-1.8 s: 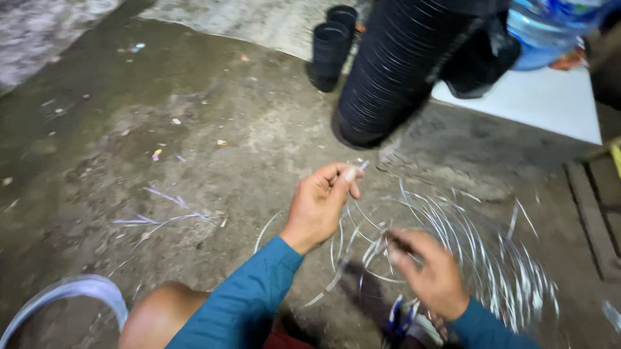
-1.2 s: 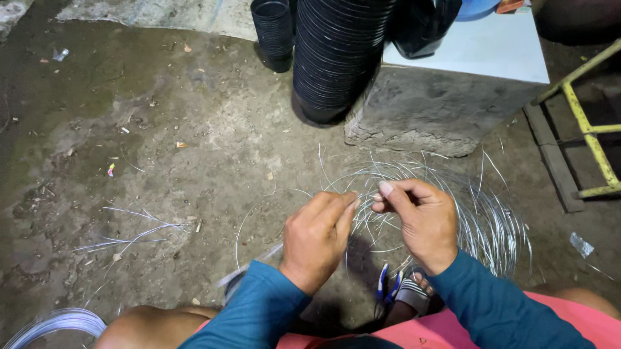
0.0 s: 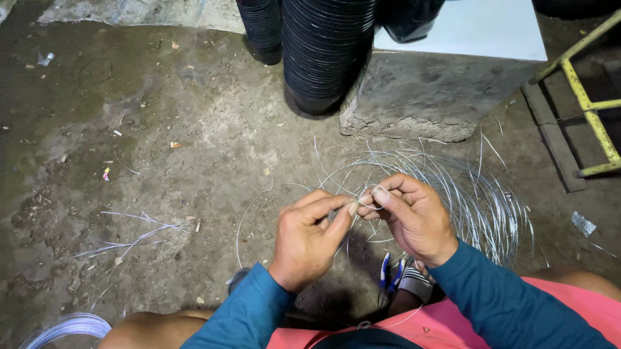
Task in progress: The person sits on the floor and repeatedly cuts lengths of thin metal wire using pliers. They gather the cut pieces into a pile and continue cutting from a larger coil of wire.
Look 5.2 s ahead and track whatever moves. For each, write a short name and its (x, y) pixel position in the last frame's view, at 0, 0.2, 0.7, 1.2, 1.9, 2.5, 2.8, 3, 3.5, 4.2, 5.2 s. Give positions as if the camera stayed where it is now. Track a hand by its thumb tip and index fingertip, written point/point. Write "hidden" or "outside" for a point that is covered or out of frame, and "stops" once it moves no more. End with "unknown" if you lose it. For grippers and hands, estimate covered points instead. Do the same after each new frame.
twisted silver wire piece with looped end: (359, 201) (357, 200) (363, 216) (357, 210) (366, 218) (360, 214) (367, 221) (367, 225) (357, 210) (363, 222) (363, 226)
left hand: (350, 209)/(353, 201) (350, 205)/(355, 202) (359, 231)/(361, 221) (343, 212)/(346, 204) (356, 230)/(359, 222) (350, 215)/(350, 205) (357, 230)/(359, 222) (357, 235)/(359, 227) (345, 215)/(347, 206) (355, 234)/(358, 226) (350, 235)/(359, 215)
right hand: (382, 192)/(375, 191) (373, 205)/(371, 199) (378, 221)/(376, 211) (368, 220)/(366, 214) (373, 209)/(375, 208) (369, 221)/(373, 216) (376, 219)/(380, 216) (371, 219)/(370, 221) (366, 216)/(363, 220) (368, 225)/(377, 220) (374, 231)/(373, 221)

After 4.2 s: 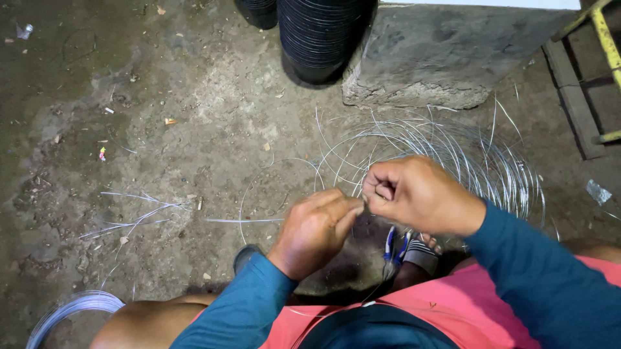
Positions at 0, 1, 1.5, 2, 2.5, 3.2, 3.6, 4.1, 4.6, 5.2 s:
twisted silver wire piece with looped end: (365, 201) (363, 205) (363, 217) (367, 212) (372, 217) (365, 213) (367, 211) (363, 210) (363, 214) (305, 166)
left hand: (356, 214)/(359, 205) (351, 215)/(360, 194) (349, 225)/(352, 223) (360, 224)/(360, 208) (362, 222)/(360, 214) (358, 209)/(357, 224) (349, 226)/(359, 212) (348, 230)/(351, 223) (351, 223)/(346, 219) (222, 150)/(192, 111)
right hand: (370, 203)/(380, 197) (377, 210)/(375, 199) (376, 220)/(373, 210) (381, 215)/(376, 204) (378, 220)/(378, 212) (382, 229)/(373, 214) (382, 219)/(377, 208) (391, 234)/(375, 214) (380, 220)/(367, 209) (429, 213)/(425, 206)

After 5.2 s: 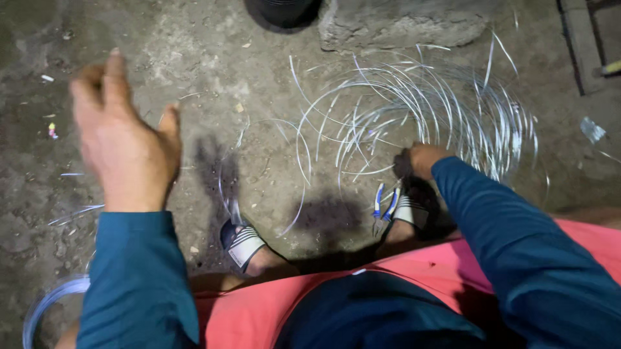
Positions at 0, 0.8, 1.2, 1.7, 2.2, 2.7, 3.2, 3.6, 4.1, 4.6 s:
thin silver wire with looped end: hidden (421, 98) (487, 96) (273, 145) (298, 110) (288, 147) (311, 150) (333, 139) (330, 148) (333, 147)
left hand: (173, 113)/(118, 63) (258, 119)/(242, 98) (320, 125)/(320, 111) (162, 73)/(168, 76) (216, 94)/(228, 90) (254, 106)/(271, 97) (298, 128)/(309, 123) (327, 142)/(337, 138) (324, 142)/(332, 140) (325, 154)/(311, 103)
right hand: (417, 164)/(413, 157) (431, 85)/(433, 80) (502, 65)/(516, 37) (381, 195)/(370, 183) (374, 143)/(380, 130) (336, 184)/(326, 174) (325, 205)/(317, 190) (341, 153)/(338, 120) (336, 160)/(330, 129) (343, 146)/(334, 137)

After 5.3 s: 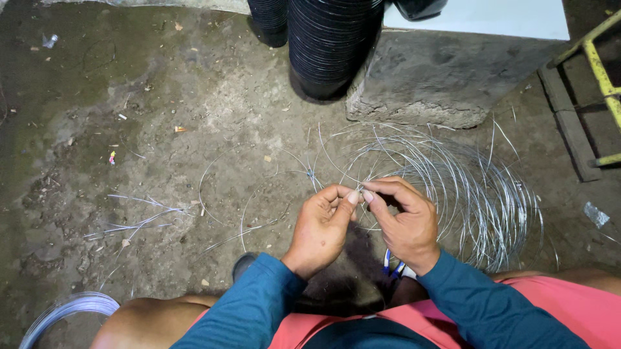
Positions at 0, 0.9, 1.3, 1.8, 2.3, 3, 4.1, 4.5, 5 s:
thin silver wire with looped end: (360, 190) (324, 209) (329, 204) (347, 210) (348, 210) (366, 177) (369, 209) (368, 217) (368, 226)
left hand: (355, 199)/(361, 203) (319, 167)/(327, 174) (315, 168)/(322, 173) (246, 179)/(251, 184) (232, 180)/(238, 188) (326, 203)/(316, 189) (363, 208)/(363, 204) (363, 218)/(361, 218) (365, 224)/(366, 233)
right hand: (368, 196)/(366, 184) (332, 239)/(326, 230) (344, 230)/(343, 226) (424, 224)/(431, 214) (432, 223)/(437, 216) (401, 194)/(401, 198) (379, 214)/(375, 217) (373, 218)/(371, 221) (382, 243)/(377, 227)

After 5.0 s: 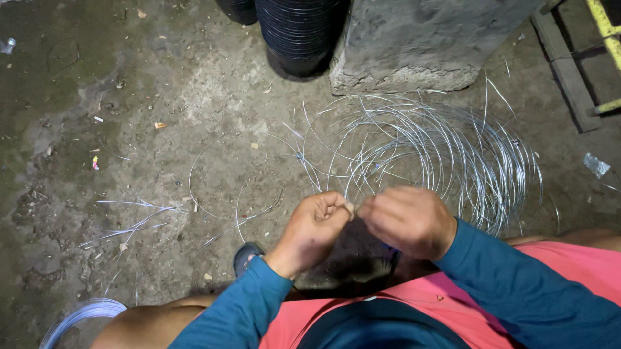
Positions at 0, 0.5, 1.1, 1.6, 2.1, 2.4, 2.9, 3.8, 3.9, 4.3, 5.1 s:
thin silver wire with looped end: (355, 209) (361, 207) (358, 203) (360, 208) (357, 221) (365, 200) (379, 205) (361, 212) (369, 216) (359, 202) (241, 164)
left hand: (353, 207)/(354, 217) (356, 209)/(352, 209) (351, 208)/(347, 214) (355, 212)/(349, 213) (356, 219)/(357, 227) (353, 209)/(359, 193) (351, 218)/(354, 221) (364, 224)/(365, 206) (364, 228)/(368, 217) (344, 215)/(345, 205) (58, 161)/(70, 155)
right hand: (371, 225)/(365, 210) (372, 210)/(364, 215) (375, 221)/(368, 207) (366, 212)/(361, 215) (368, 237)/(367, 223) (376, 208)/(375, 199) (411, 206)/(409, 200) (371, 212)/(376, 208) (374, 218)/(379, 214) (370, 214)/(373, 209) (329, 206)/(324, 194)

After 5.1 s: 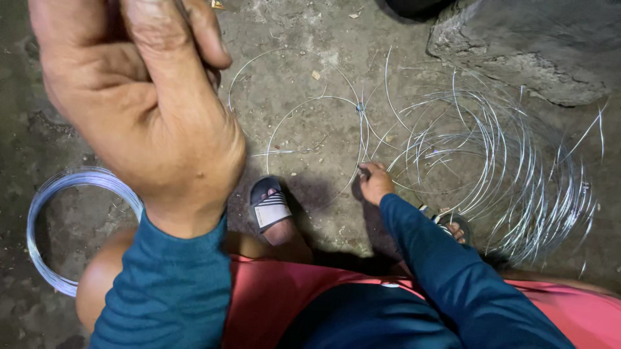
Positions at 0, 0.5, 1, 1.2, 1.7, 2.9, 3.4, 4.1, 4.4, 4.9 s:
thin silver wire with looped end: (357, 120) (239, 2) (258, 23) (224, 18) (196, 7) (427, 119) (460, 169) (467, 168) (467, 165) (445, 178)
curved silver wire strand: (291, 48) (337, 77) (342, 84) (344, 88) (363, 84) (376, 103) (335, 75) (361, 74) (343, 66) (335, 67)
left hand: (143, 25)/(160, 19) (222, 20)/(238, 6) (238, 21)/(259, 20) (209, 32)/(237, 29) (176, 41)/(211, 34) (416, 131)/(423, 125) (459, 185)/(458, 181) (452, 194)/(452, 181) (451, 193)/(450, 180) (433, 179)/(432, 171)
right hand: (361, 174)/(360, 160) (363, 152)/(364, 143) (360, 144)/(366, 146) (359, 146)/(366, 147) (417, 104)/(419, 97) (408, 186)/(407, 188) (470, 163)/(456, 156) (480, 168)/(468, 163) (482, 166)/(470, 162) (455, 209)/(460, 199)

